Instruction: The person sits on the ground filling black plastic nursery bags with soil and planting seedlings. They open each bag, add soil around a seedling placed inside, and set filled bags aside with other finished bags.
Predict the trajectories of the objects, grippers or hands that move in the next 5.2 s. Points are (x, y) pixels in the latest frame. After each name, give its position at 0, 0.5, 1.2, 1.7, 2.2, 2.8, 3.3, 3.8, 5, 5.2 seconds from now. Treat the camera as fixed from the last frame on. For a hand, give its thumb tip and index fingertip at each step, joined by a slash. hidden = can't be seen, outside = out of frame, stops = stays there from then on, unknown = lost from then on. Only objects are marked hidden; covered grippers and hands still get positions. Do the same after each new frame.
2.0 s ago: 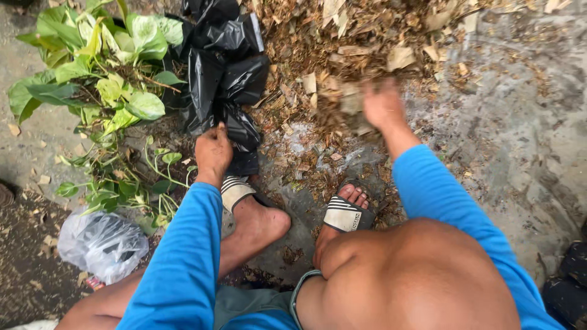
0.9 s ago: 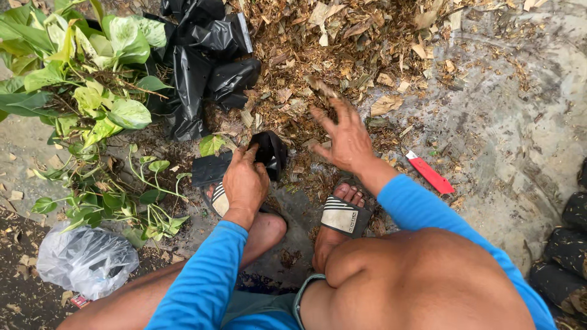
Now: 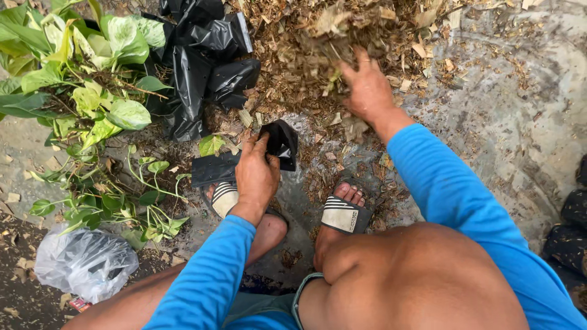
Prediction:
black plastic nursery bag: (280, 144) (296, 131) (317, 126) (326, 135) (329, 135) (313, 140) (304, 136) (311, 136) (305, 134) (306, 135)
left hand: (269, 157)/(265, 133) (289, 145)/(281, 117) (321, 154)/(323, 118) (329, 149)/(316, 114) (325, 154)/(317, 117) (300, 160)/(298, 122) (293, 154)/(292, 129) (295, 141)/(301, 120) (313, 166)/(327, 134) (322, 167)/(332, 134)
right hand: (341, 102)/(337, 61) (352, 145)/(340, 114) (341, 147)/(345, 132) (339, 131)/(343, 109) (335, 139)/(339, 133) (338, 152)/(327, 132) (328, 100)/(320, 65) (343, 149)/(334, 100) (344, 187)/(333, 159) (341, 185)/(334, 157)

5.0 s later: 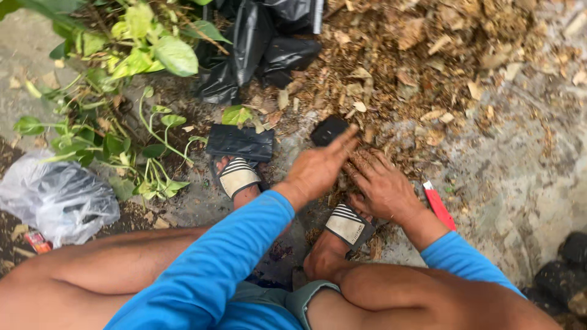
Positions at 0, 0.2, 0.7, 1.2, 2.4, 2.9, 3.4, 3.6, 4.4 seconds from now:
left hand: (328, 167)/(352, 139) (336, 170)/(357, 141) (318, 145)/(326, 119) (312, 136)/(314, 132) (326, 160)/(337, 147) (305, 144)/(325, 120) (322, 143)/(327, 126) (321, 142)/(324, 117) (323, 143)/(311, 108)
right hand: (352, 195)/(350, 166) (347, 192)/(347, 163) (345, 164)/(331, 155) (351, 158)/(354, 127) (329, 183)/(328, 160) (333, 160)/(327, 140) (382, 149)/(383, 130) (396, 123)/(389, 113) (355, 136)/(355, 124)

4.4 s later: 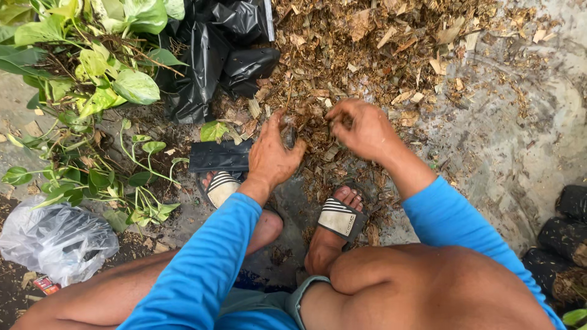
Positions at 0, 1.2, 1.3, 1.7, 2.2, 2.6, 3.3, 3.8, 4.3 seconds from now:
left hand: (302, 143)/(286, 111) (296, 135)/(302, 132) (298, 136)/(303, 132) (298, 132)/(302, 118) (297, 145)/(300, 127) (304, 139)/(285, 126) (297, 135)/(270, 122) (300, 147)/(289, 136) (309, 152)/(297, 137)
right hand: (334, 131)/(332, 119) (336, 150)/(339, 113) (335, 159)/(335, 122) (358, 117)/(350, 102) (324, 148)/(330, 140) (321, 135)/(326, 106) (316, 133)/(328, 106) (325, 138)/(321, 118) (317, 143)/(324, 118)

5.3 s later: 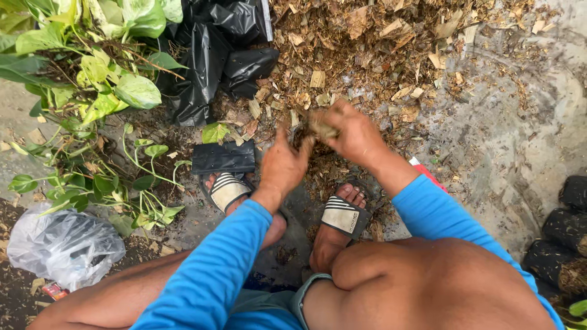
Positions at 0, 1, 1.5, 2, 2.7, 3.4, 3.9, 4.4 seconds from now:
variegated pothos seedling: hidden hidden hidden hidden (140, 46) (130, 31) (60, 37) (195, 129)
left hand: (305, 144)/(287, 123) (298, 139)/(310, 124) (330, 88)/(330, 90) (307, 121)/(302, 112) (212, 154)/(206, 149) (129, 68)/(118, 59) (74, 91)/(79, 78) (199, 138)/(204, 112)
right hand: (323, 143)/(321, 121) (319, 147)/(316, 137) (385, 108)/(411, 58) (421, 149)/(434, 124) unknown

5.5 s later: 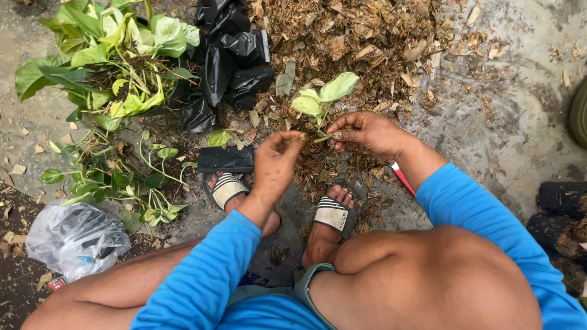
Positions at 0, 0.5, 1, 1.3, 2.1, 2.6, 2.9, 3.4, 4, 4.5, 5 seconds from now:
black plastic nursery bag: (316, 151) (316, 151) (316, 151) (316, 151) (309, 150) (311, 157) (308, 158) stops
variegated pothos seedling: (321, 101) (300, 98) (283, 101) (294, 103) (305, 124) (313, 140) (311, 139) (305, 141) (299, 127) (299, 123) (303, 130)
left hand: (306, 141)/(305, 133) (304, 135)/(304, 120) (292, 132)/(291, 127) (300, 134)/(296, 126) (304, 146)/(299, 131) (294, 155)/(299, 134) (295, 151)/(295, 132) (293, 153)/(292, 140) (298, 148)/(291, 137) (297, 146)/(290, 133) (297, 151)/(291, 136)
right hand: (338, 135)/(330, 134) (329, 131)/(318, 124) (319, 144)/(315, 132) (317, 142)/(315, 133) (319, 154)/(322, 146) (319, 162)/(322, 144) (316, 160)/(325, 140) (358, 148)/(371, 133) (355, 162)/(356, 148) (337, 157)/(335, 138) (326, 176)/(319, 155)

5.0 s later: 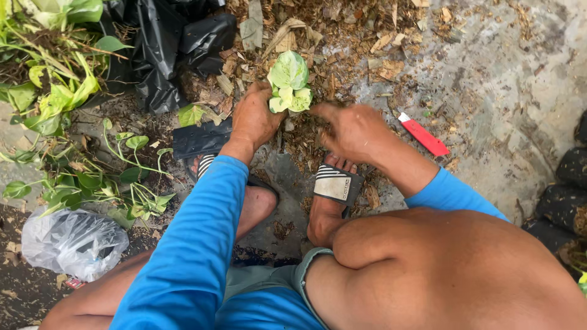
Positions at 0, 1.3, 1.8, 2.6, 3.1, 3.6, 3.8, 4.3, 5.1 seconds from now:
black plastic nursery bag: (293, 121) (299, 110) (293, 108) (300, 110) (297, 113) (315, 122) (311, 121) (307, 113) (303, 119)
variegated pothos seedling: (289, 84) (309, 121) (313, 136) (313, 126) (304, 118) (317, 99) (307, 94) (302, 77) (300, 85)
left hand: (286, 112)/(276, 94) (292, 130)/(291, 113) (290, 138)/(299, 119) (291, 130)/(292, 118) (293, 133)/(286, 99) (311, 121)/(288, 102) (309, 118)/(285, 100) (303, 105)/(282, 98) (293, 117)/(282, 95)
right hand: (321, 138)/(311, 114) (338, 115)/(333, 95) (321, 84)/(298, 64) (325, 114)/(304, 91) (328, 88)/(324, 55) (345, 122)/(342, 109) (352, 122)/(345, 109) (344, 117)/(339, 93) (314, 120)/(315, 107)

